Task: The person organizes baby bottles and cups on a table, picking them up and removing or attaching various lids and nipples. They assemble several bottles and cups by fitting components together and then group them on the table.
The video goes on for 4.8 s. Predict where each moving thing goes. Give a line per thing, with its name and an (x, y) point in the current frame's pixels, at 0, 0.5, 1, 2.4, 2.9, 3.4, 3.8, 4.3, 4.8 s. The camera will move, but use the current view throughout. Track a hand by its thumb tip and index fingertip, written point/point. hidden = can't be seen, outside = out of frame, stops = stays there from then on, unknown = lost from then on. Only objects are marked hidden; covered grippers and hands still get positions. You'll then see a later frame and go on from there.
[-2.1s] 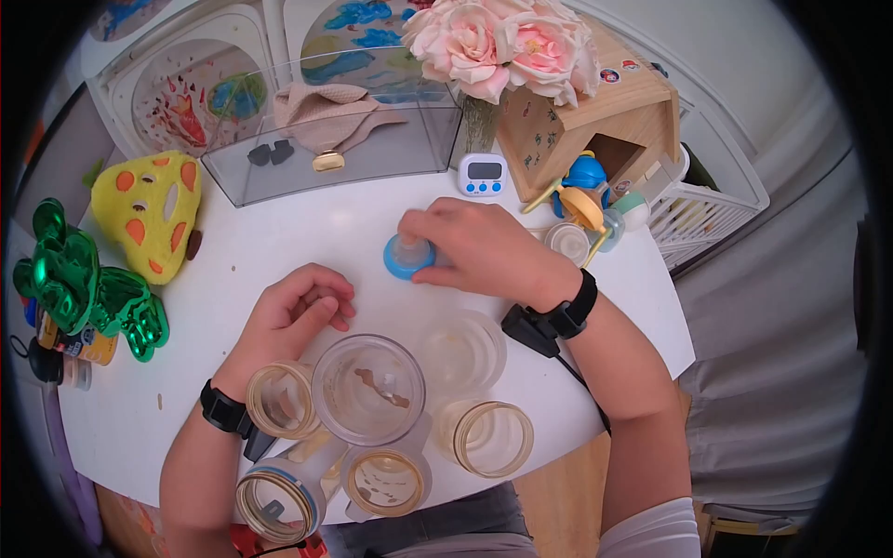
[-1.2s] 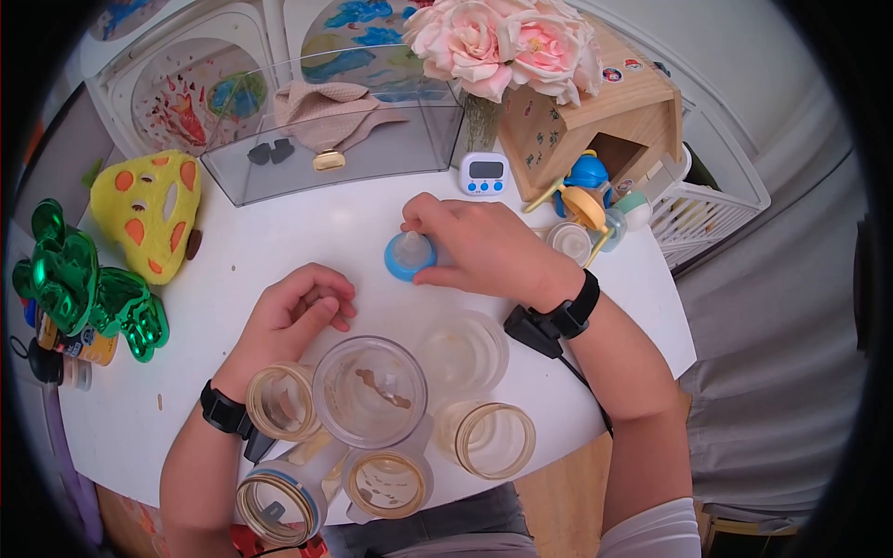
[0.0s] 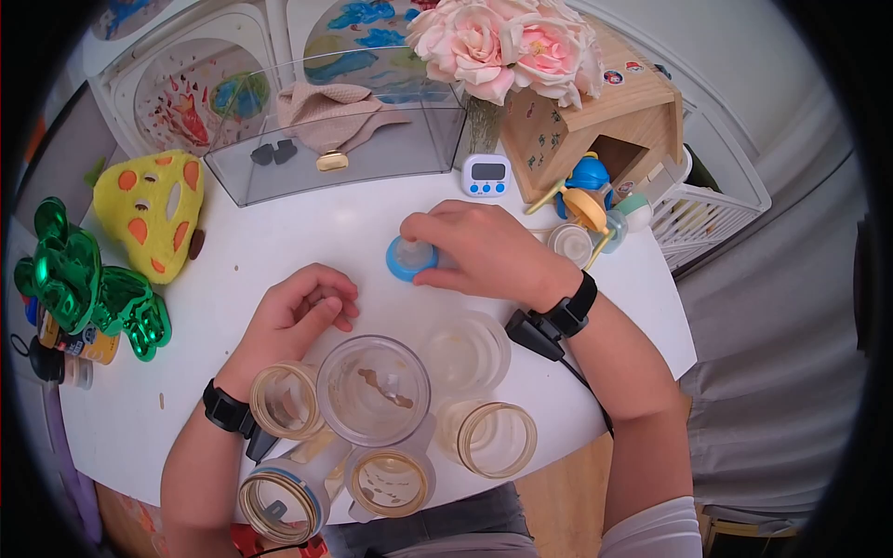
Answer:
right hand: (427, 278)/(416, 239) (428, 280)/(421, 242) (427, 281)/(420, 241) (426, 280)/(419, 252) (427, 279)/(417, 243) (430, 279)/(424, 252) (426, 282)/(420, 257) (425, 281)/(414, 240) (429, 279)/(421, 251)

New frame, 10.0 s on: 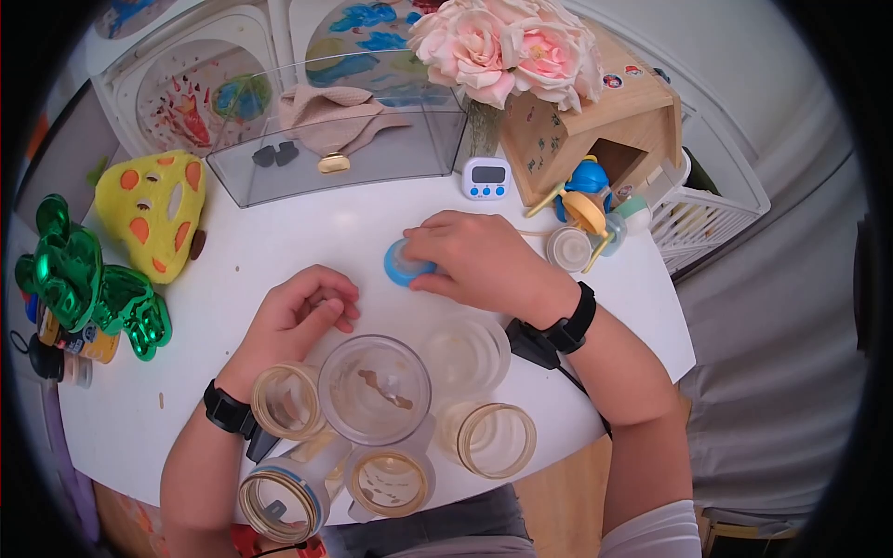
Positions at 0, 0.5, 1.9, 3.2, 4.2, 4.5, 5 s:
blue bottle collar with clear nipple: (407, 262) (410, 263) (408, 263) (410, 263) (421, 234) (418, 222) (425, 195)
baby bottle with white and blue handles: (296, 487) (296, 487) (296, 487) (296, 487) (304, 475) (234, 504) (209, 275)
right hand: (424, 284)/(418, 257) (426, 285)/(420, 253) (428, 284)/(421, 260) (422, 287)/(409, 217) (431, 261)/(413, 204) (433, 250)/(407, 184) (432, 225)/(436, 134)

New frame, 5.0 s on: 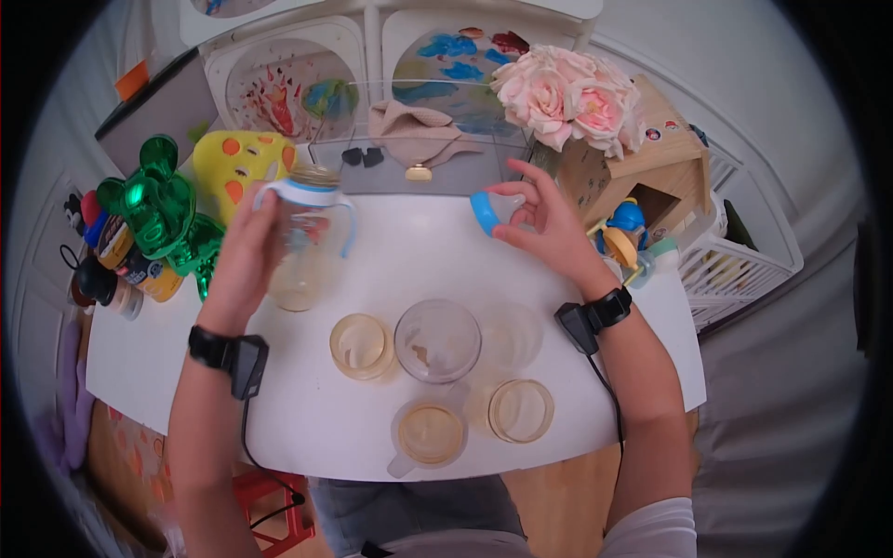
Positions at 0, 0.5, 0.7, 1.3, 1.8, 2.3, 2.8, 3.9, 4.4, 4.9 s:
blue bottle collar with clear nipple: (493, 211) (473, 206) (464, 216) (476, 225) (466, 227) (425, 176) (358, 109) (287, 412) (307, 444) (341, 437)
baby bottle with white and blue handles: (304, 240) (410, 248) (404, 253) (410, 249) (406, 243) (375, 218) (324, 187) (298, 419) (318, 439) (348, 431)
left hand: (267, 188)/(292, 188) (420, 193)/(422, 213) (424, 203)/(423, 220) (432, 211)/(427, 222) (430, 219)/(423, 217) (382, 181)/(384, 179) (303, 124)/(321, 108) (265, 447)/(270, 382) (335, 475)/(299, 413) (358, 468)/(331, 409)
right hand: (495, 235)/(507, 164) (484, 235)/(487, 148) (480, 250)/(478, 154) (486, 241)/(505, 161) (459, 251)/(477, 177) (527, 190)/(517, 128) (514, 208)/(532, 228) (507, 214)/(525, 242) (509, 207)/(528, 217) (513, 203)/(507, 218)

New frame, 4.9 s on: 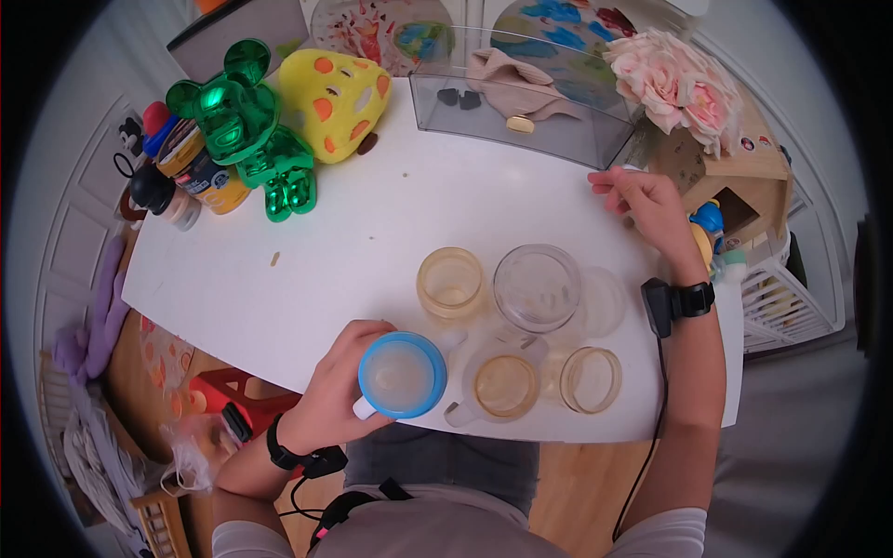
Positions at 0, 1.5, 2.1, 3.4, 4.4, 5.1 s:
baby bottle with white and blue handles: (412, 368) (428, 360) stops
left hand: (407, 410)/(396, 343) (479, 200)/(484, 205) (478, 204)/(485, 207) unknown
right hand: (613, 173)/(603, 186) (613, 187)/(612, 155) (618, 192)/(615, 180) (618, 172)/(604, 166) (613, 197)/(582, 189) (717, 207)/(709, 192)

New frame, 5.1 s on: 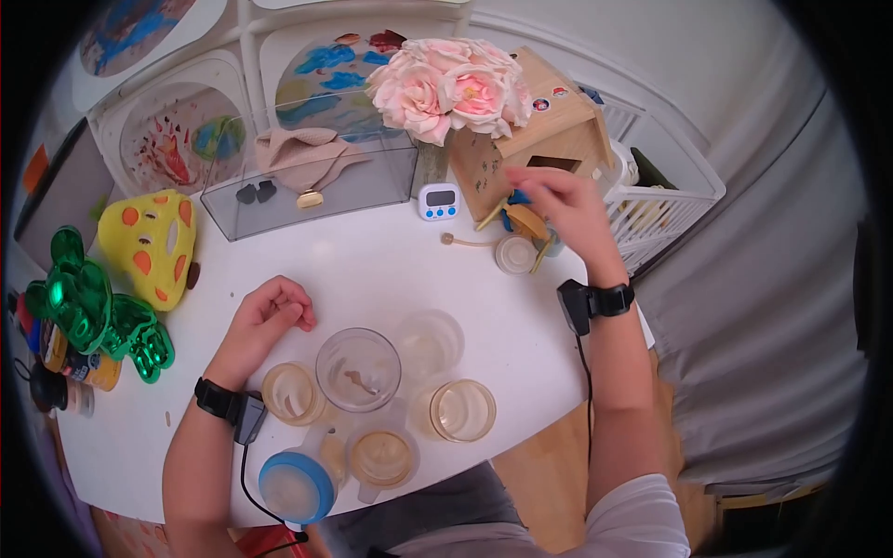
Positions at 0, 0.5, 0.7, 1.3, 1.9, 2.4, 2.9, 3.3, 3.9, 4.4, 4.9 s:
orange bottle collar with yellow handles: (527, 222) (525, 220) (526, 218) (522, 217) (512, 216) (515, 220) (520, 222) (512, 232) stops
left hand: (300, 306)/(306, 306) (252, 368)/(285, 309) (260, 411)/(303, 333) (276, 426)/(312, 355) (289, 429)/(322, 365) (291, 431)/(320, 366) (283, 428)/(311, 363) (285, 430)/(312, 364) (236, 456)/(242, 401) (237, 474)/(234, 433) (237, 486)/(230, 449)
right hand: (524, 184)/(511, 174) (526, 213)/(556, 190) (521, 221)/(556, 183) (518, 224)/(545, 182) (514, 225)/(532, 182) (512, 227)/(532, 188) (513, 230)/(536, 194) (538, 211)/(556, 185) (648, 341)/(646, 316) (647, 397)/(646, 383) (629, 358)/(632, 341)

